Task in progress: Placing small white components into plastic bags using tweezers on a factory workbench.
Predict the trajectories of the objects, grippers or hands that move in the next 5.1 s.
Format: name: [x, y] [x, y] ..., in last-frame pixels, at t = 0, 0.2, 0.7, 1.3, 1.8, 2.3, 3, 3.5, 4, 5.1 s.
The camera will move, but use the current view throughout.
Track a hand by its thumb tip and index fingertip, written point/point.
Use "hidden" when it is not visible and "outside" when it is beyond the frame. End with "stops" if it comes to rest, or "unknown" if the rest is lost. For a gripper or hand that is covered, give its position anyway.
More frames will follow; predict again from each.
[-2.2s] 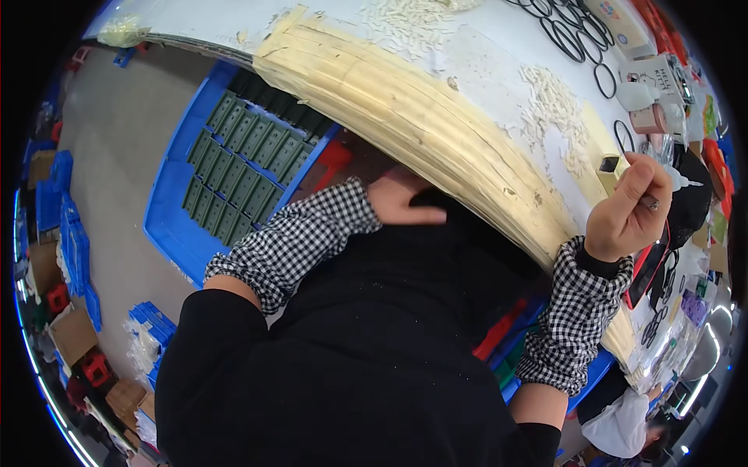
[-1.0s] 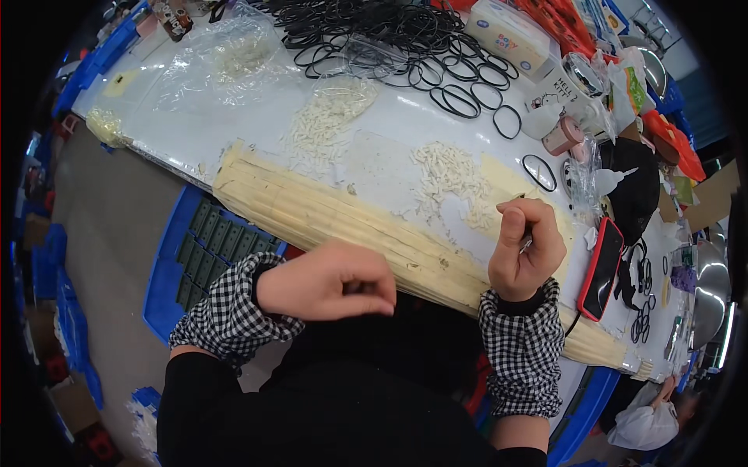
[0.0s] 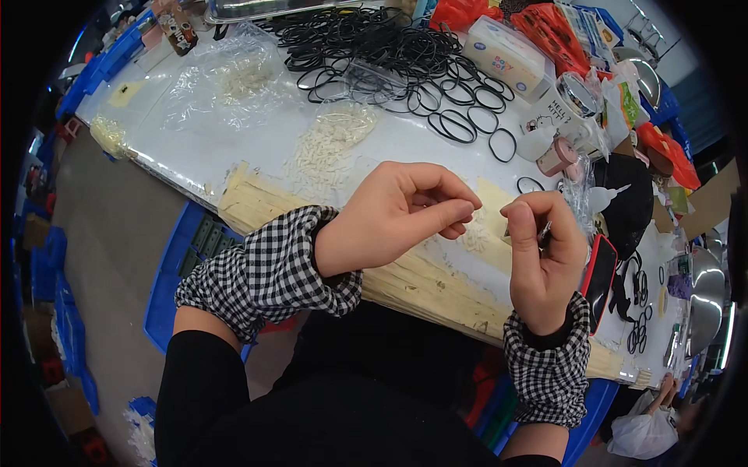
small metal craft knife: [543, 235] [514, 240] [484, 251] [486, 216] [477, 217] [476, 220] [474, 221] [446, 236] [481, 224] [470, 222]
small white plastic component: hidden [473, 197] [469, 214] [458, 204] [460, 212] [459, 214] [460, 214] hidden hidden hidden
left hand: [463, 210]/[473, 208] [460, 186]/[470, 191] [455, 204]/[465, 213] [450, 188]/[458, 203] [454, 194]/[457, 207] [455, 198]/[457, 209] [455, 196]/[457, 208] [410, 149]/[419, 151] [448, 190]/[452, 199] [453, 197]/[455, 214]
right hand: [507, 211]/[515, 216] [484, 216]/[496, 205] [475, 219]/[482, 212] [461, 220]/[483, 215] [454, 220]/[484, 228] [454, 222]/[482, 230] [452, 224]/[481, 231] [447, 244]/[449, 229] [464, 225]/[470, 212] [445, 229]/[473, 235]

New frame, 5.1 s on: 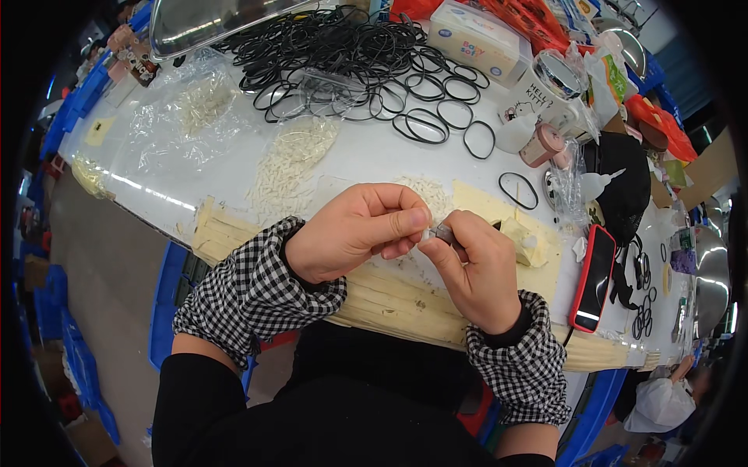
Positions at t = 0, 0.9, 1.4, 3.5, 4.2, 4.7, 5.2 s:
small metal craft knife: [444, 233] [443, 236] [434, 238] hidden [446, 249] [458, 235] [453, 240]
small white plastic component: [425, 233] [426, 235] [394, 175] hidden hidden hidden hidden
left hand: [420, 212]/[425, 228] [420, 215]/[425, 229] [381, 161]/[393, 168] unknown

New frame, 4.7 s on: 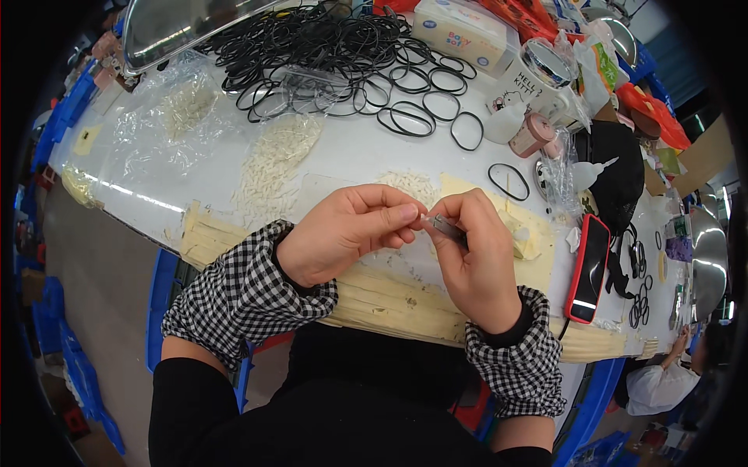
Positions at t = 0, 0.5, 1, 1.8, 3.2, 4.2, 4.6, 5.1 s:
small metal craft knife: [448, 229] [442, 234] [445, 218] [455, 248] [459, 226] [454, 235] [469, 237] [440, 222]
left hand: [406, 203]/[417, 213] [405, 202]/[414, 217] [402, 195]/[408, 213] [411, 216]/[421, 215] [392, 185]/[406, 193] [409, 207]/[422, 225] [405, 200]/[415, 211] [403, 204]/[411, 217]
right hand: [436, 234]/[441, 219] [427, 236]/[433, 221] [409, 234]/[440, 227] [437, 233]/[429, 214] [446, 235]/[457, 228] [437, 229]/[437, 214] [428, 231]/[439, 213] [415, 231]/[448, 235]

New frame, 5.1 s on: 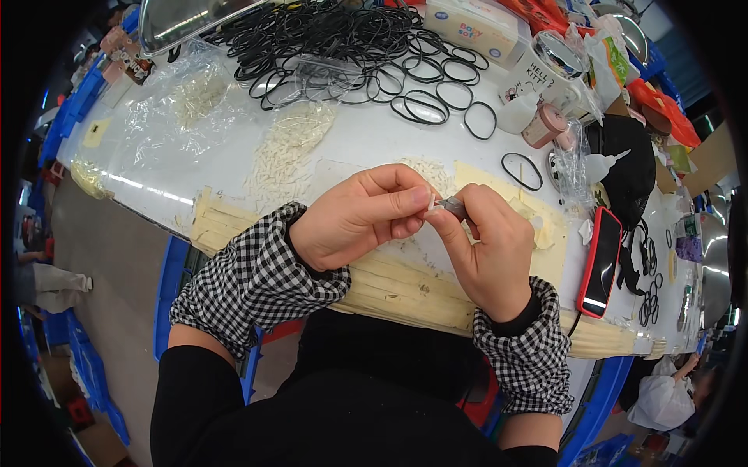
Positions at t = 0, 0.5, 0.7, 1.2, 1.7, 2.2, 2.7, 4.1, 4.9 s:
small metal craft knife: [452, 207] [450, 210] [451, 211] [452, 211] [454, 230] [463, 215] [467, 220] [451, 217] [436, 217]
left hand: [416, 187]/[424, 200] [418, 194]/[422, 205] [419, 192]/[423, 205] [416, 186]/[421, 201] [379, 165]/[397, 164] [417, 188]/[423, 192] [424, 195]/[430, 205] [422, 198]/[434, 215] [388, 157]/[400, 160]
right hand: [427, 215]/[460, 220] [426, 218]/[458, 223] [425, 219]/[458, 224] [432, 219]/[464, 222] [455, 239]/[465, 232] [459, 223]/[465, 212] [435, 222]/[452, 215] [427, 228]/[461, 232] [434, 221]/[438, 214]

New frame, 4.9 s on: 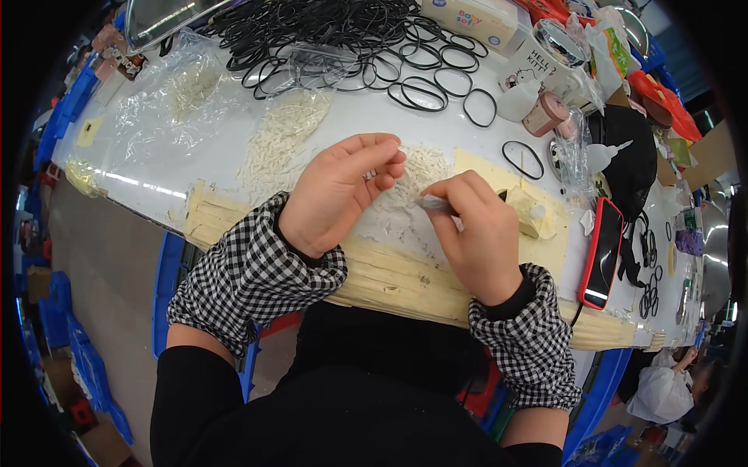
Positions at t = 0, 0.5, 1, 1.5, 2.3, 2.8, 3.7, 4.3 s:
small metal craft knife: [436, 204] [470, 218] [451, 196] [442, 204] [459, 206] [425, 225] [454, 199] [440, 203]
small white plastic component: hidden [428, 195] [422, 193] [422, 201] [381, 154] hidden hidden hidden
left hand: [386, 143]/[399, 146] [422, 174]/[431, 199] [414, 163]/[423, 193] [420, 168]/[421, 196] [371, 133]/[388, 142] [380, 137]/[400, 150] [418, 170]/[422, 197] [421, 173]/[425, 199]
right hand: [433, 208]/[438, 201] [432, 207]/[444, 201] [418, 208]/[453, 207] [416, 212]/[453, 218] [454, 213]/[451, 198] [436, 229]/[437, 219] [419, 216]/[450, 208] [419, 214]/[452, 217]

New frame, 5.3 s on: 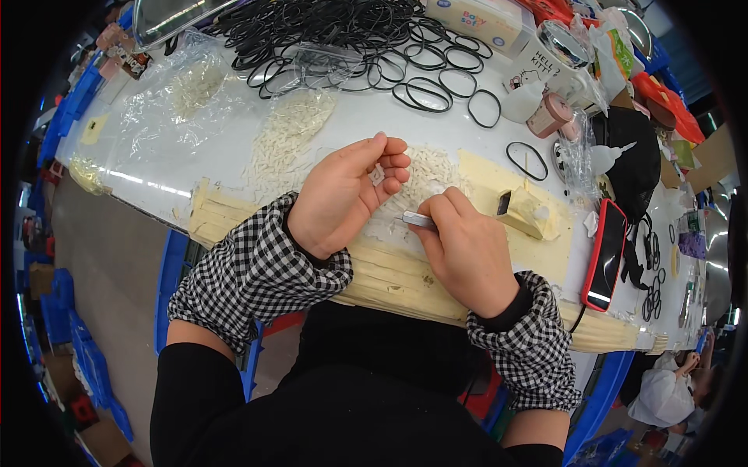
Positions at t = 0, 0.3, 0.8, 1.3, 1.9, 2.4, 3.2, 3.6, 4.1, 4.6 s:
small metal craft knife: [417, 219] [451, 206] [485, 214] [465, 231] [454, 200] [453, 200] [454, 201] [459, 196] [434, 213] [464, 219]
left hand: [382, 136]/[401, 149] [419, 172]/[430, 195] [427, 177]/[441, 199] [424, 176]/[439, 193] [422, 178]/[436, 196] [425, 183]/[436, 199] [424, 180]/[431, 201] [412, 167]/[421, 182] [393, 146]/[402, 151] [426, 178]/[437, 193]
right hand: [422, 229]/[433, 218] [446, 208]/[451, 194] [444, 205]/[455, 190] [445, 202]/[446, 177] [428, 208]/[462, 211] [428, 209]/[458, 212] [428, 208]/[461, 214] [434, 208]/[462, 209] [438, 219]/[445, 210] [447, 200]/[455, 191]

